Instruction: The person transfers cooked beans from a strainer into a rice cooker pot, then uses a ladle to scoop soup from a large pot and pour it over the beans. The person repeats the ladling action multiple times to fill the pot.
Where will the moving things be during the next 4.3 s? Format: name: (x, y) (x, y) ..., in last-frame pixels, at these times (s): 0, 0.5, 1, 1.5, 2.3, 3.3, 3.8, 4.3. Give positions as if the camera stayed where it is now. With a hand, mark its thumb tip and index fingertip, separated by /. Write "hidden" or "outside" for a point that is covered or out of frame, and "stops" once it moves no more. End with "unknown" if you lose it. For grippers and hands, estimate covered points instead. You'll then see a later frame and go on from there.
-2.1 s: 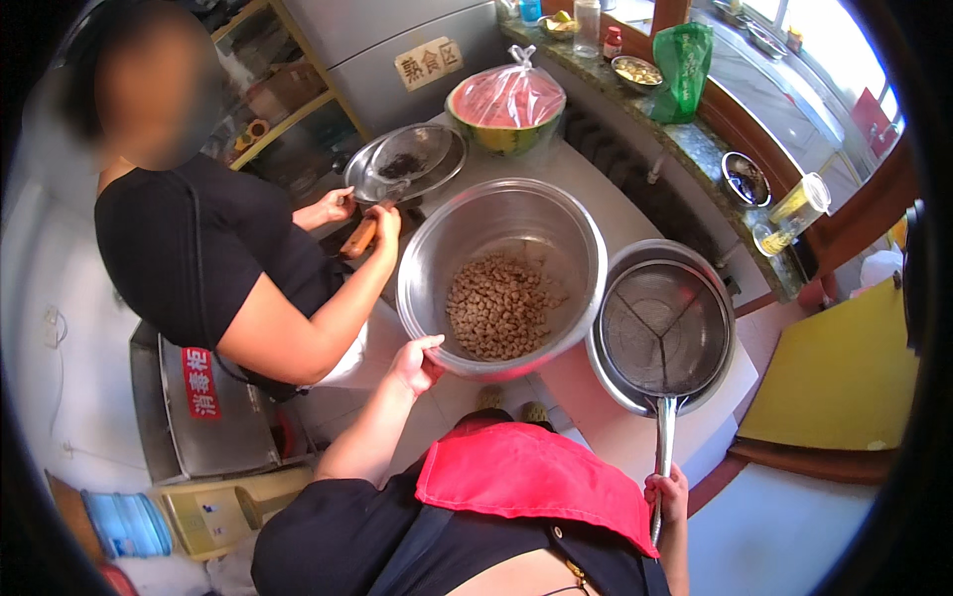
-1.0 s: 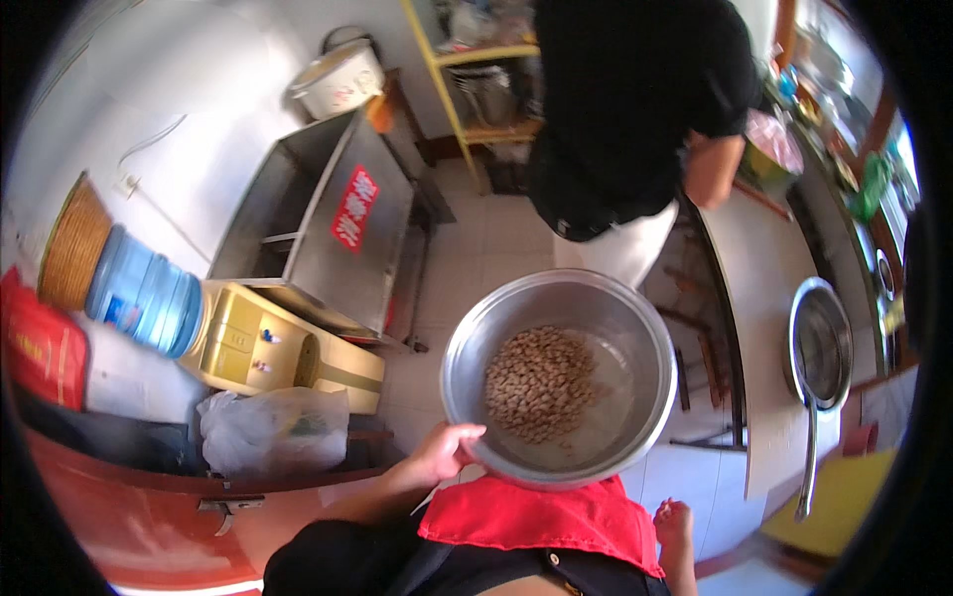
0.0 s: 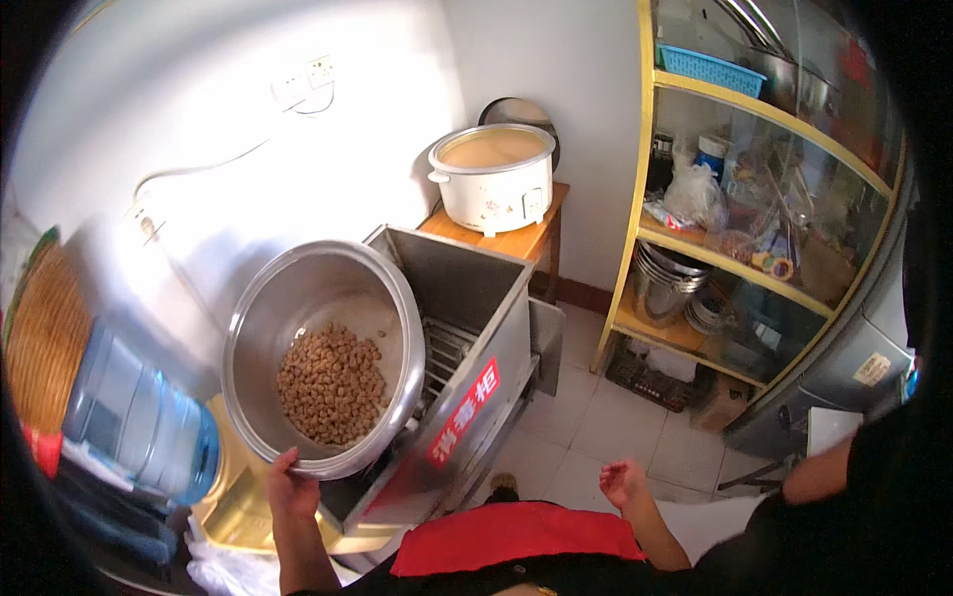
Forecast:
metal rice cooker inner pot with beans: (323, 358) (387, 286) (389, 286) (383, 297) (380, 296) (357, 247) stops
left hand: (297, 451)/(299, 438) (364, 344)/(367, 340) (385, 328)/(383, 327) (377, 334)/(377, 343) (373, 336)/(374, 339) (357, 292)/(362, 297) (356, 299)/(349, 303) (357, 298)/(344, 300)
right hand: (621, 461)/(618, 466) (622, 365)/(619, 369) (608, 322)/(610, 324) (604, 321)/(604, 325) (606, 321)/(606, 325) (803, 126)/(798, 125) unknown

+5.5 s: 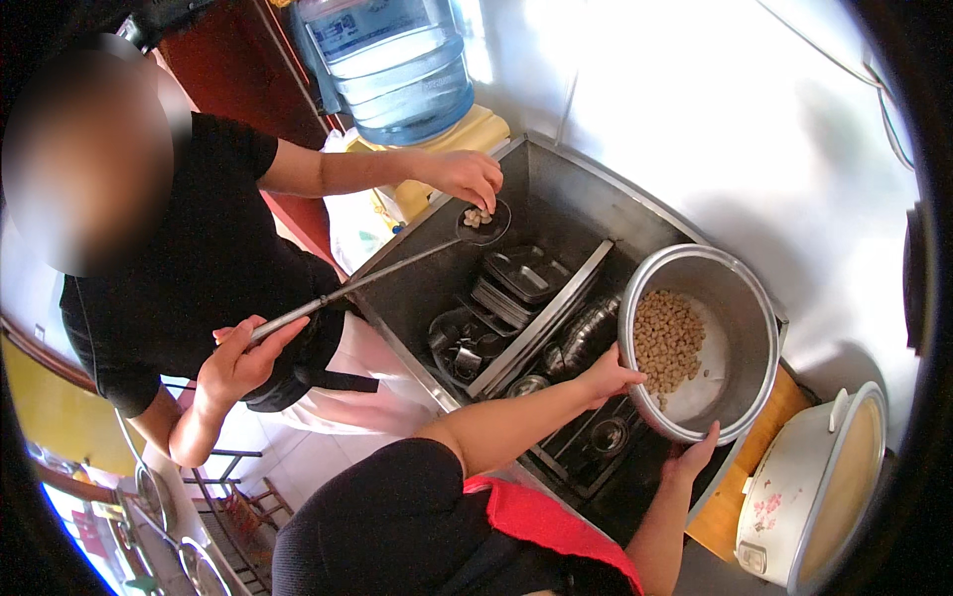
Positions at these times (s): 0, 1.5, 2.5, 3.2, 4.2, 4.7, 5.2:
left hand: (645, 377)/(638, 346) (624, 376)/(626, 342) (616, 373)/(618, 340) (619, 376)/(621, 339) stops
right hand: (720, 421)/(705, 412) (700, 426)/(691, 420) stops

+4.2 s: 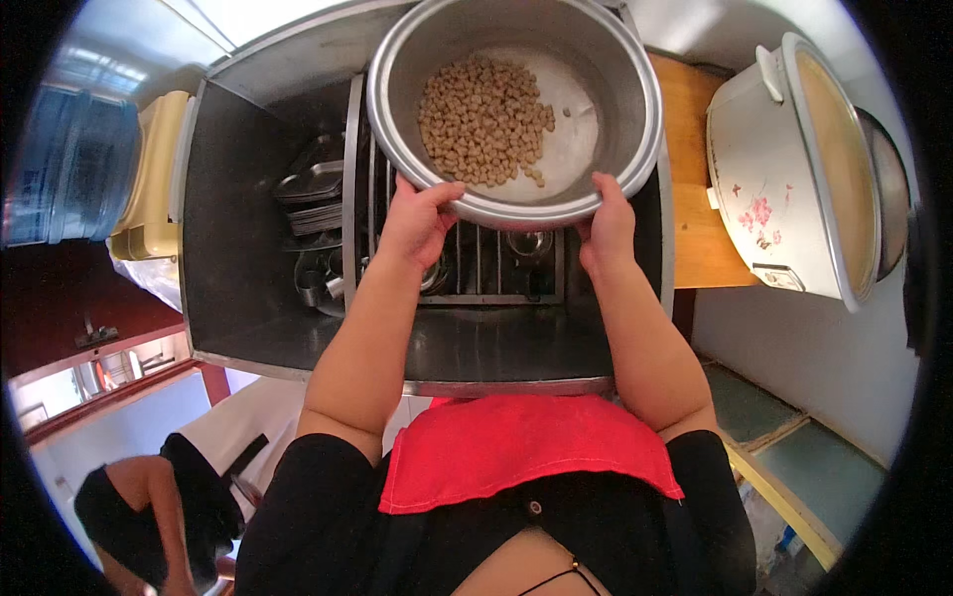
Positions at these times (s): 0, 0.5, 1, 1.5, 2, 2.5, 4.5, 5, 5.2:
right hand: (602, 172)/(592, 171) (603, 174)/(591, 174) (602, 176)/(590, 177) (657, 188)/(650, 200) (510, 149)/(504, 149) (505, 153)/(505, 153) (553, 361)/(479, 364) (569, 319)/(497, 311) (594, 318)/(510, 312)

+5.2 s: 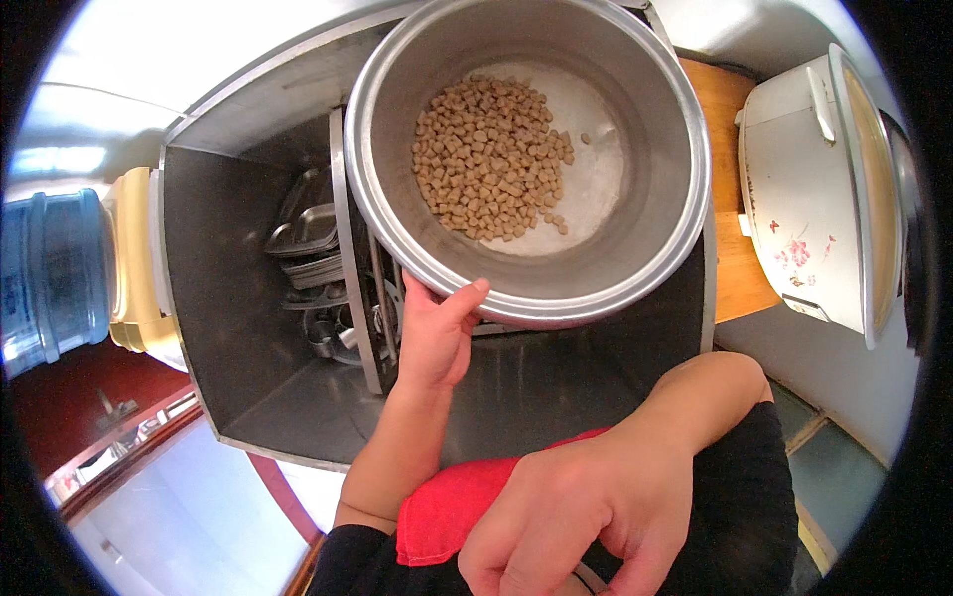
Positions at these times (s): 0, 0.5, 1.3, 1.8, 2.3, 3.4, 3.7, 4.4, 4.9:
metal rice cooker inner pot with beans: (527, 158) (524, 150) (528, 149) (528, 150) (528, 144) (529, 103) (534, 81) (558, 80) (548, 112)
left hand: (483, 285)/(443, 238) (483, 283)/(441, 241) (484, 285)/(440, 235) (484, 285)/(444, 240) (486, 280)/(445, 237) (444, 189)/(458, 185) (449, 183)/(448, 152) (462, 170)/(467, 156) (474, 189)/(490, 185)
right hand: outside (479, 430)/(458, 419) outside (482, 595)/(520, 572) (465, 559)/(537, 536) unknown

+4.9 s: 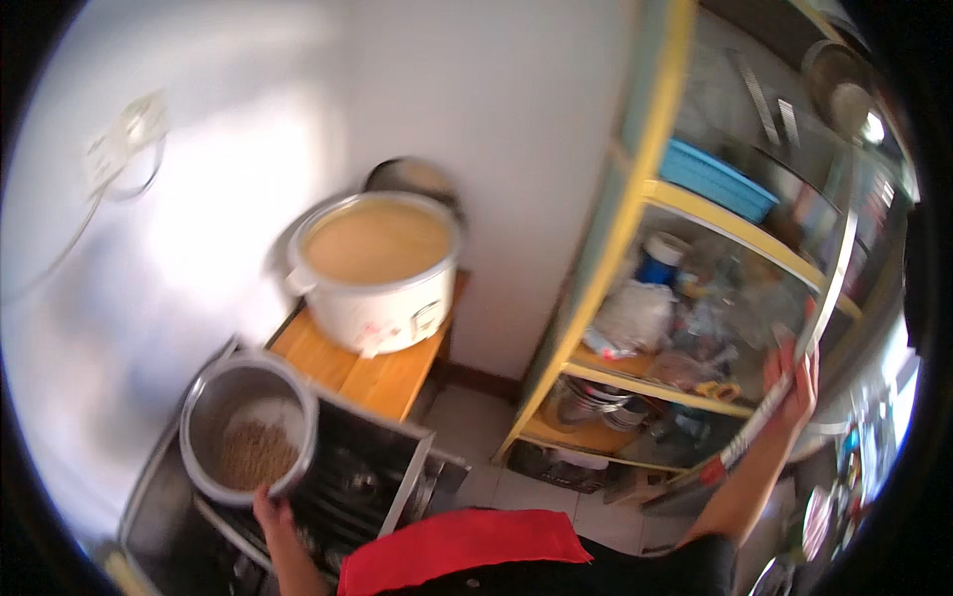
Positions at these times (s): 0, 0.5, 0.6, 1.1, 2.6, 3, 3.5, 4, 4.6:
metal rice cooker inner pot with beans: (249, 428) (246, 435) (243, 436) (227, 432) (245, 444) stops
long steel ladle with red handle tip: (812, 335) (462, 271) (449, 267) (435, 257) (393, 260) (400, 256) (393, 260) (314, 367) (307, 432)
left hand: (261, 484)/(268, 478) (262, 491)/(260, 486) (262, 493)/(260, 488) (241, 505)/(238, 495) (263, 513)/(252, 503) (266, 509)/(249, 500) (263, 502)/(248, 495) (268, 495)/(252, 495) (268, 490)/(256, 491)
right hand: (804, 352)/(805, 305) (486, 291)/(486, 298) (462, 281)/(464, 290) (454, 269)/(453, 275) (416, 261)/(403, 268) (434, 259)/(411, 265) (447, 269)/(415, 273) (399, 370)/(359, 377) (367, 442)/(345, 431)

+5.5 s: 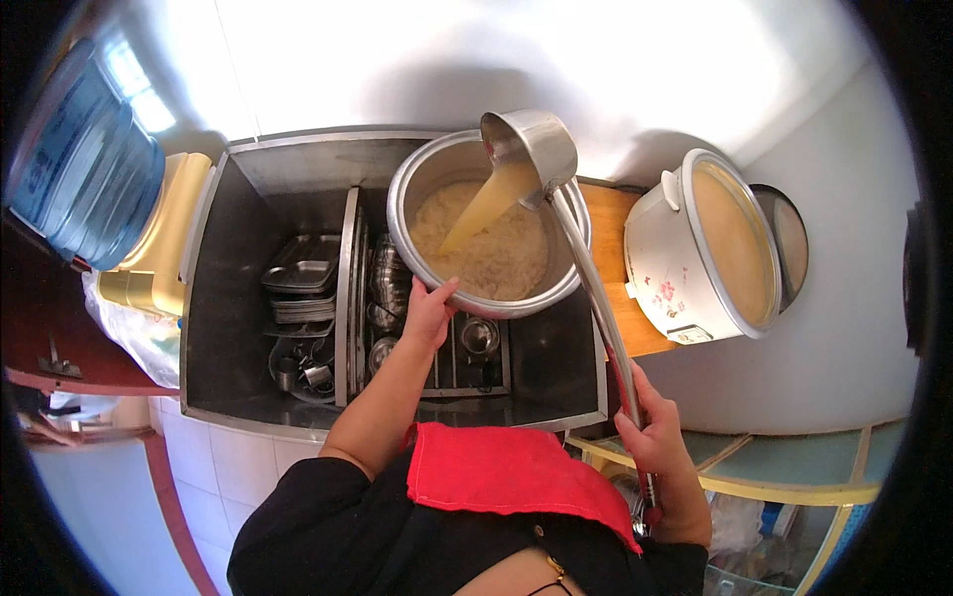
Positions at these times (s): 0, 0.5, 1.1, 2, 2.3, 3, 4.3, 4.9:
long steel ladle with red handle tip: (602, 305) (687, 301) (760, 327) (740, 305) (753, 317) (788, 354) (611, 319) (689, 311)
left hand: (454, 279)/(438, 260) (450, 281)/(433, 262) (436, 279)/(424, 256) (434, 279)/(422, 256) (434, 280)/(421, 255) (437, 280)/(425, 255) (450, 281)/(434, 260) (451, 281)/(435, 261)
right hand: (623, 417)/(633, 363) (718, 410)/(698, 362) (747, 354)/(746, 348) (748, 326)/(738, 310) (757, 349)/(748, 330) (793, 408)/(781, 370) (629, 403)/(632, 353) (711, 409)/(694, 368)

